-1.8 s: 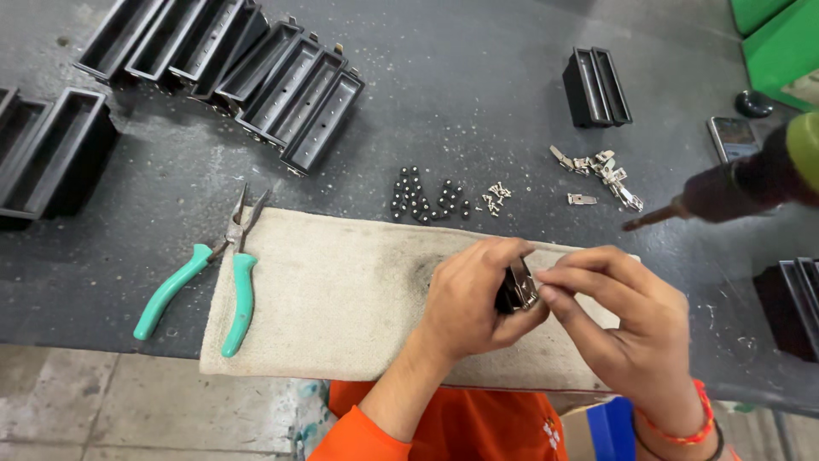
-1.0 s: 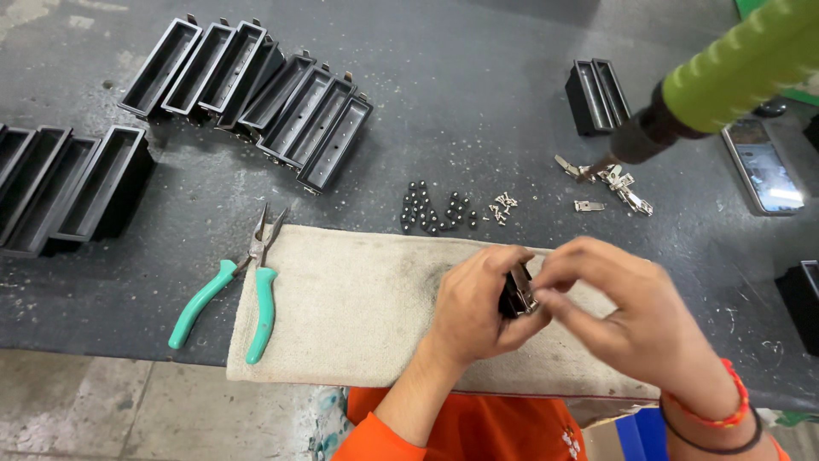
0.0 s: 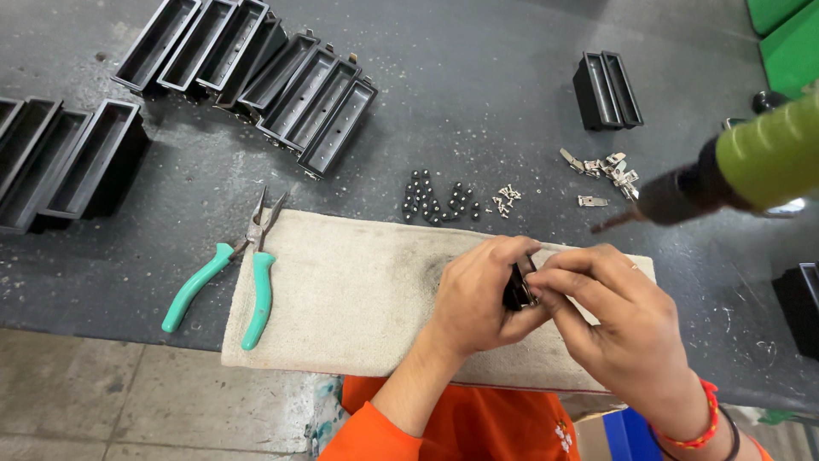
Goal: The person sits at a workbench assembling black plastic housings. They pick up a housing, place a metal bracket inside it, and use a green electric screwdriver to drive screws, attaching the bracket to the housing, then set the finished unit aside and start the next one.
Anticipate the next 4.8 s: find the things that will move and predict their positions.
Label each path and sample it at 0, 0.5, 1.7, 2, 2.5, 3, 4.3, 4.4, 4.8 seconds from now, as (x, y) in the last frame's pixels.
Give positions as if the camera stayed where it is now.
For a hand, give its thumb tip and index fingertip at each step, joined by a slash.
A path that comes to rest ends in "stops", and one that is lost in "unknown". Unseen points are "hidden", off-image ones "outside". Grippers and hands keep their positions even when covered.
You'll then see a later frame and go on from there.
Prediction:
green electric screwdriver: (749, 166) (749, 166) (749, 166) (749, 166) (722, 136) (712, 282) (722, 359) (709, 335) (734, 220)
black plastic housing with metal bracket: (518, 284) (520, 283) (521, 283) (520, 283) (517, 287) (524, 289) (526, 320) (527, 315) (511, 280)
left hand: (556, 293)/(532, 244) (559, 294)/(536, 243) (549, 294)/(533, 243) (554, 290)/(534, 242) (554, 289)/(526, 244) (563, 289)/(537, 244) (589, 328)/(554, 278) (580, 321)/(550, 272) (534, 302)/(515, 226)
right hand: (543, 292)/(539, 274) (547, 294)/(541, 272) (546, 291)/(548, 279) (556, 294)/(557, 280) (693, 148)/(707, 126) (728, 303)/(723, 289) outside/(783, 367) outside/(788, 344) (804, 299)/(753, 236)

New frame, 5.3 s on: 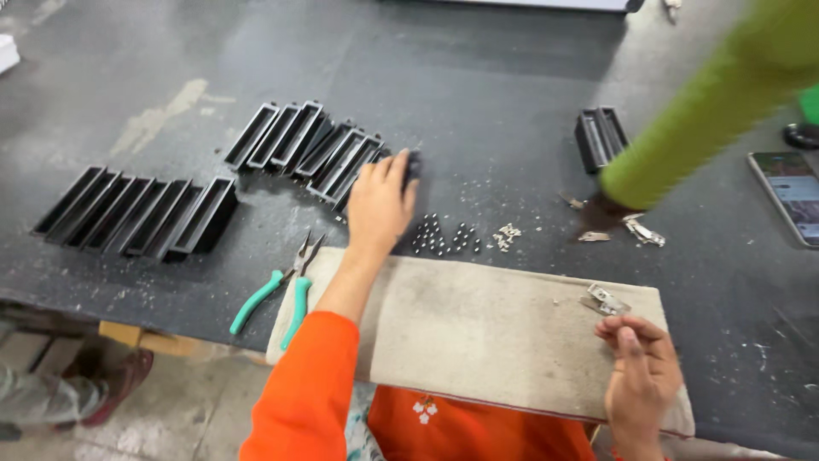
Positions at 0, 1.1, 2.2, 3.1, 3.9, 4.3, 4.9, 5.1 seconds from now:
green electric screwdriver: (691, 115) (691, 115) (691, 115) (691, 115) (691, 115) (691, 115) (701, 211) (710, 276)
black plastic housing with metal bracket: (402, 172) hidden hidden (380, 189) stops
black plastic housing: hidden hidden hidden hidden (513, 335) (480, 329) (489, 316) (489, 316)
left hand: (417, 182)/(406, 150) (525, 432)/(588, 349) outside/(605, 410) (397, 349)/(413, 282) (492, 408)/(463, 288) (505, 390)/(475, 284) (483, 233)/(472, 217) (487, 237)/(479, 232)
right hand: (631, 332)/(628, 320) (762, 419)/(739, 405) (764, 424)/(740, 410) outside (529, 334)/(523, 301) (527, 322)/(520, 308) (638, 193)/(644, 172) (636, 237)/(641, 217)

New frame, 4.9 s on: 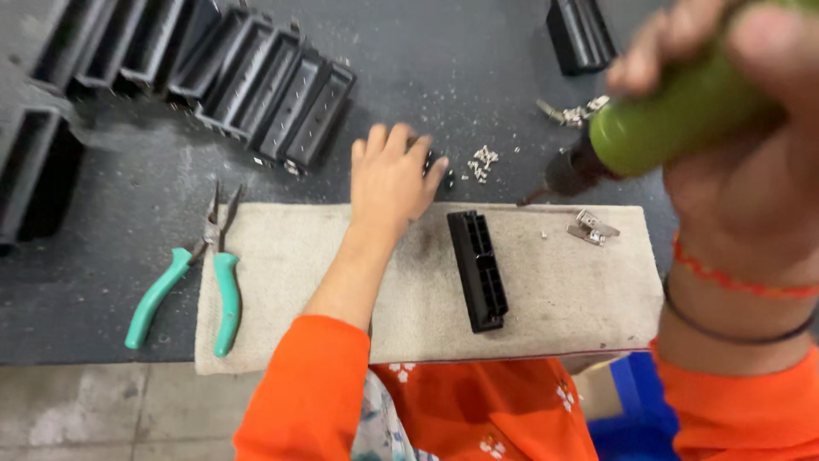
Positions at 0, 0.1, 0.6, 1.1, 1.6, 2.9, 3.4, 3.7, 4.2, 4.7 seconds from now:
green electric screwdriver: (672, 115) (655, 179) (636, 225) (634, 231) (628, 218) (645, 221) (630, 203) (630, 210) (646, 185) (653, 189)
left hand: (442, 160)/(427, 142) (446, 164)/(436, 158) (433, 171)/(428, 166) (428, 168)/(432, 163) (443, 148)/(442, 132) (478, 270)/(482, 254) (485, 269)/(484, 255) (486, 271)/(485, 260) (490, 264)/(489, 247) (499, 249)/(482, 238)
right hand: (672, 102)/(683, 73) (660, 160)/(668, 134) (670, 217)/(675, 193) (674, 218)/(680, 195) (648, 207)/(664, 186) (671, 186)/(684, 177) (655, 173)/(668, 165) (657, 181)/(669, 166) (670, 161)/(681, 143) (696, 153)/(708, 132)

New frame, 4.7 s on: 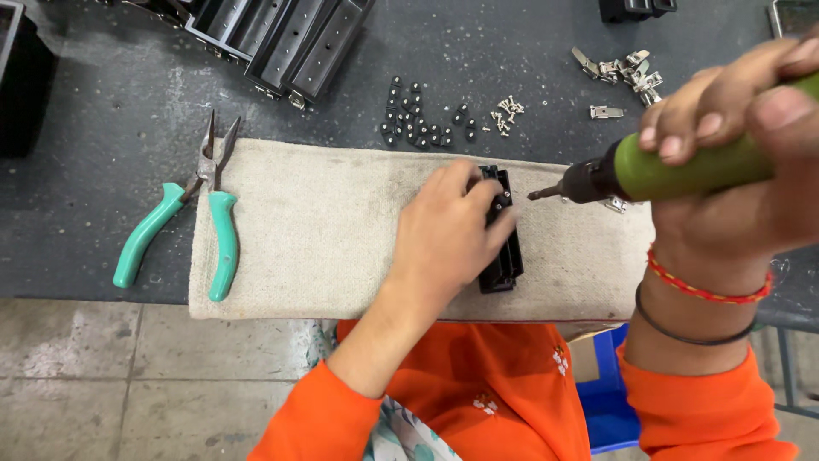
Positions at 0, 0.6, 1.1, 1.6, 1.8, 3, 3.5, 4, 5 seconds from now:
green electric screwdriver: (685, 156) (688, 168) (699, 156) (750, 117) (800, 95) (800, 95) (694, 122) (674, 142) (668, 171)
small black knob with screw: (502, 200) hidden hidden (501, 218) (501, 218) (509, 197) (510, 198) (509, 204) (518, 211)
left hand: (509, 211)/(492, 198) (493, 208)/(493, 195) (498, 219)/(498, 217) (462, 200)/(471, 169) (465, 204)/(474, 173) (503, 206)/(503, 195) (501, 209)/(499, 198) (495, 220)/(500, 206) (509, 228)/(507, 219)
right hand: (747, 117)/(763, 94) (738, 130)/(753, 94) (749, 116)/(761, 70) (669, 161)/(692, 115) (530, 218)/(539, 202) outside/(818, 55) (731, 120)/(722, 108) (695, 143)/(698, 123) (680, 162)/(703, 134)

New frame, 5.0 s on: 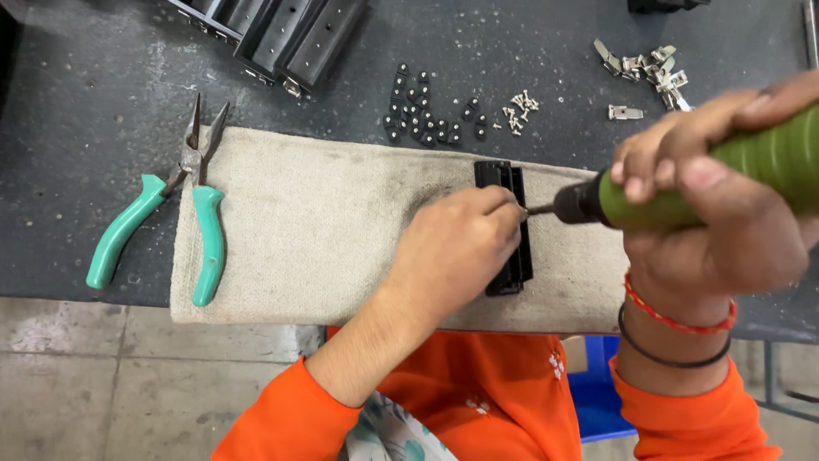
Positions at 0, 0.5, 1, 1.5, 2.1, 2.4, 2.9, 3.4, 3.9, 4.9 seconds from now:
green electric screwdriver: (685, 182) (719, 163) (715, 148) (700, 151) (789, 116) outside outside outside outside outside
black plastic housing: (505, 228) (505, 228) (510, 224) (509, 224) (500, 219) (507, 219) (509, 214) (507, 212) (516, 217) (487, 214)
small black knob with screw: (523, 214) (520, 208) (513, 204) (513, 204) (514, 198) (536, 209) hidden hidden hidden hidden
left hand: (512, 231)/(511, 221) (511, 226)/(511, 212) (539, 282)/(500, 144) (538, 286)/(496, 145) (499, 246)/(468, 203) (491, 228)/(489, 188) (504, 235)/(508, 189) (500, 240)/(503, 193) (513, 246)/(515, 197) (489, 227)/(478, 184)
right hand: (702, 177)/(730, 148) (687, 157)/(737, 117) (717, 132)/(753, 112) (677, 141)/(725, 104) (719, 114)/(764, 86) outside outside (818, 173)/outside outside outside/(790, 98)

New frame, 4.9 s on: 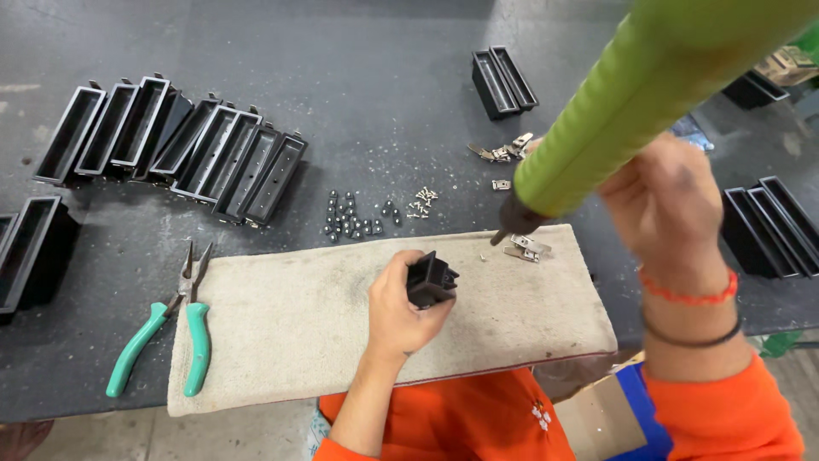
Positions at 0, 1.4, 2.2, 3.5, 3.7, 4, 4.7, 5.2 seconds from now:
green electric screwdriver: (627, 102) (491, 92) stops
black plastic housing: (430, 280) (440, 286) (436, 295) (446, 296) (447, 296) (444, 296) (444, 297) (452, 295)
silver metal bracket: hidden (497, 279) (453, 293) (454, 294) (454, 295) (451, 295) (450, 296) (464, 295)
left hand: (449, 294)/(427, 259) (459, 302)/(435, 262) (460, 320)/(442, 252) (486, 291)/(455, 252) (486, 293)/(455, 252) (484, 298)/(456, 254) (484, 300)/(451, 255) (490, 309)/(464, 253)
right hand: (641, 155)/(588, 148) (499, 308)/(506, 274) (459, 320)/(468, 289) (446, 203)/(451, 199) (444, 200)/(448, 196) (441, 202)/(444, 196) (473, 229)/(474, 219) (481, 307)/(489, 304)

